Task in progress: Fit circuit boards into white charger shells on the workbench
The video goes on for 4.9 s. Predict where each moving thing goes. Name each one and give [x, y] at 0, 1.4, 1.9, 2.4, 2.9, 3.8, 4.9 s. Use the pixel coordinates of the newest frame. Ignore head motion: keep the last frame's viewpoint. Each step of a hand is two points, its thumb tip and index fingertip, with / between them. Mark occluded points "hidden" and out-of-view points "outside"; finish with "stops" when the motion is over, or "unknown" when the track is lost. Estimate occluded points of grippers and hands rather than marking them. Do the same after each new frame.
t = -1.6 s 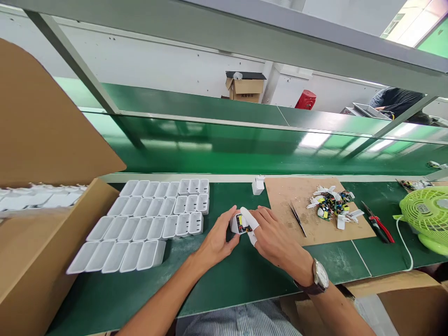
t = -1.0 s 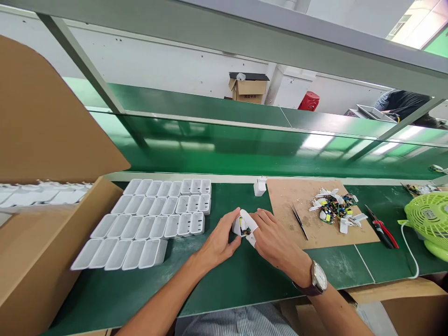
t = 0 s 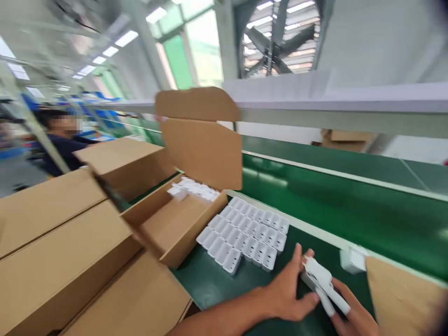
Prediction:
white charger shell: [313, 277] [318, 283] [321, 287] [321, 286] [314, 288] [315, 286] [328, 270]
left hand: [316, 308]/[295, 243] [318, 295]/[303, 253] [320, 300]/[308, 260] [318, 293]/[313, 261] [322, 300]/[318, 271] [320, 301]/[323, 290] [335, 266]/[328, 265]
right hand: [330, 300]/[319, 276] [332, 288]/[323, 275] [336, 286]/[322, 279] [319, 299]/[333, 276] [316, 308]/[321, 267] [312, 305]/[323, 265] [353, 307]/[380, 294]

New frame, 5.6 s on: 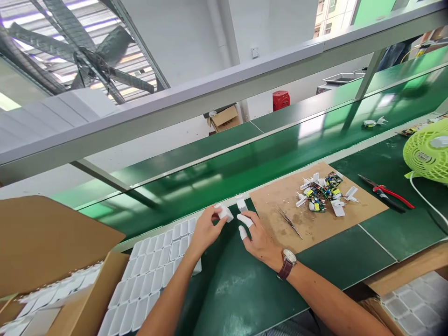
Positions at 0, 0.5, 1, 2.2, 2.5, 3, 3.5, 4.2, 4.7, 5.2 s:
white charger shell: [225, 214] [234, 207] stops
white charger shell: [190, 262] [190, 262] [190, 262] [225, 244] [224, 241] [219, 241] [221, 243] [227, 250] [223, 251] [221, 252]
circuit board with plug cap: hidden hidden hidden [310, 198] [282, 208] [240, 249] [241, 249] [243, 240] [222, 252] [220, 251]
left hand: [227, 217]/[222, 212] [213, 217]/[213, 209] [32, 303]/[37, 299] [225, 255]/[228, 252] [227, 249]/[227, 250] [223, 249]/[221, 241] [223, 251]/[216, 233] [232, 260]/[218, 231] [229, 256]/[223, 239] [227, 255]/[221, 240]
right hand: [244, 229]/[237, 214] [243, 233]/[230, 228] [240, 237]/[232, 232] [316, 197]/[305, 192] [291, 203]/[280, 197] [266, 245]/[253, 245] [242, 268]/[239, 240] [254, 246]/[244, 232] [241, 258]/[221, 243] [242, 258]/[221, 242]

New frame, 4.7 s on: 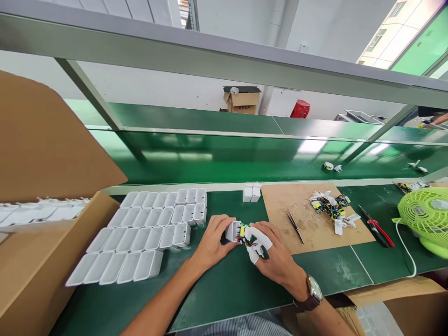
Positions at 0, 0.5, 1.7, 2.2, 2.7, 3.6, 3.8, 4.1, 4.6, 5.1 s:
white charger shell: [232, 231] [232, 233] [230, 231] [237, 236] [227, 222] [229, 225] [230, 226] [230, 225] [238, 225] [237, 221]
left hand: [238, 239]/[237, 221] [238, 238]/[237, 221] [237, 237]/[237, 220] [239, 244]/[244, 224] [232, 231]/[222, 201] [231, 229]/[229, 209] [230, 229]/[229, 210] [231, 229]/[227, 209] [241, 236]/[228, 211] [239, 233]/[231, 212]

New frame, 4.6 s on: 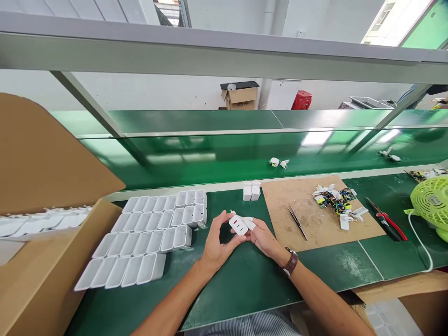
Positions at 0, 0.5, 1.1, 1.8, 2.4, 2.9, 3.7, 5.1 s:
white charger shell: [238, 225] [238, 221] [236, 228] [235, 212] [239, 195] stops
white charger shell: [199, 214] [199, 214] [199, 214] [199, 214] [199, 214] [199, 214] [200, 215] [236, 231]
circuit board with plug cap: [275, 162] [275, 162] [275, 162] [275, 162] [275, 162] [260, 154] [247, 253] [245, 233]
left hand: [241, 236]/[226, 212] [239, 233]/[230, 213] [242, 233]/[240, 217] [240, 218]/[240, 203] [249, 169]/[243, 161] [244, 151]/[243, 154] [205, 218]/[201, 218] [238, 240]/[235, 216]
right hand: [243, 221]/[235, 222] [241, 226]/[244, 213] [238, 244]/[238, 208] [237, 239]/[243, 207] [236, 239]/[234, 223] [239, 230]/[238, 217] [253, 219]/[250, 211] [257, 245]/[248, 227]

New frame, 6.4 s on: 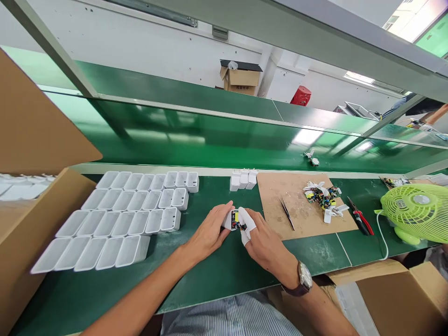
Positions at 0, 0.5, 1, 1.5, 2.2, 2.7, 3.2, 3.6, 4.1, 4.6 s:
white charger shell: [228, 219] [235, 222] [233, 216] [231, 217] [226, 217] [234, 216] [236, 218] [237, 217] [235, 220] [225, 197]
left hand: [229, 226]/[232, 203] [230, 232]/[232, 204] [225, 217]/[218, 192] [229, 222]/[218, 192] [226, 219]/[223, 198] [235, 229]/[224, 198] [237, 229]/[226, 201] [233, 221]/[230, 216] [237, 230]/[236, 229] [228, 203]/[223, 201]
right hand: [252, 234]/[236, 208] [238, 232]/[234, 214] [237, 223]/[229, 213] [237, 224]/[230, 216] [236, 222]/[230, 214] [239, 215]/[235, 207] [241, 211]/[233, 212] [233, 232]/[237, 199] [228, 233]/[228, 198] [234, 224]/[238, 202]

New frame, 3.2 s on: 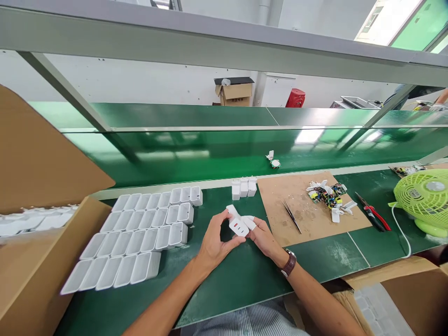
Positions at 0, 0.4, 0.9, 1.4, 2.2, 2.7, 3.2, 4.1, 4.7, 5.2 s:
assembled white charger: [252, 188] [252, 188] [252, 188] [252, 188] [258, 190] [262, 174] [268, 156] [245, 160] stops
white charger shell: [244, 189] [244, 189] [244, 189] [244, 189] [250, 187] [256, 174] [263, 158] [239, 161] stops
white charger shell: [236, 190] [236, 190] [236, 190] [236, 190] [242, 187] [249, 173] [257, 158] [233, 163] stops
white charger shell: [239, 227] [239, 226] [238, 229] [226, 207] [235, 191] [244, 172] [253, 159] [226, 163] stops
white charger shell: [196, 195] [196, 195] [196, 195] [196, 195] [196, 195] [196, 195] [196, 195] [196, 195] [195, 194] [227, 208]
circuit board with plug cap: [275, 163] [275, 163] [275, 163] [275, 163] [275, 163] [275, 163] [275, 163] [231, 163] [248, 235] [245, 221]
left hand: [241, 237]/[227, 211] [235, 229]/[232, 225] [240, 238]/[239, 238] [229, 213]/[224, 211] [247, 198]/[247, 181] [243, 182]/[253, 163] [253, 166]/[256, 147] [230, 173]/[227, 149] [203, 199]/[201, 189] [224, 216]/[223, 219]
right hand: [243, 219]/[236, 221] [238, 241]/[239, 208] [234, 243]/[230, 208] [237, 233]/[239, 211] [252, 204]/[254, 188] unknown

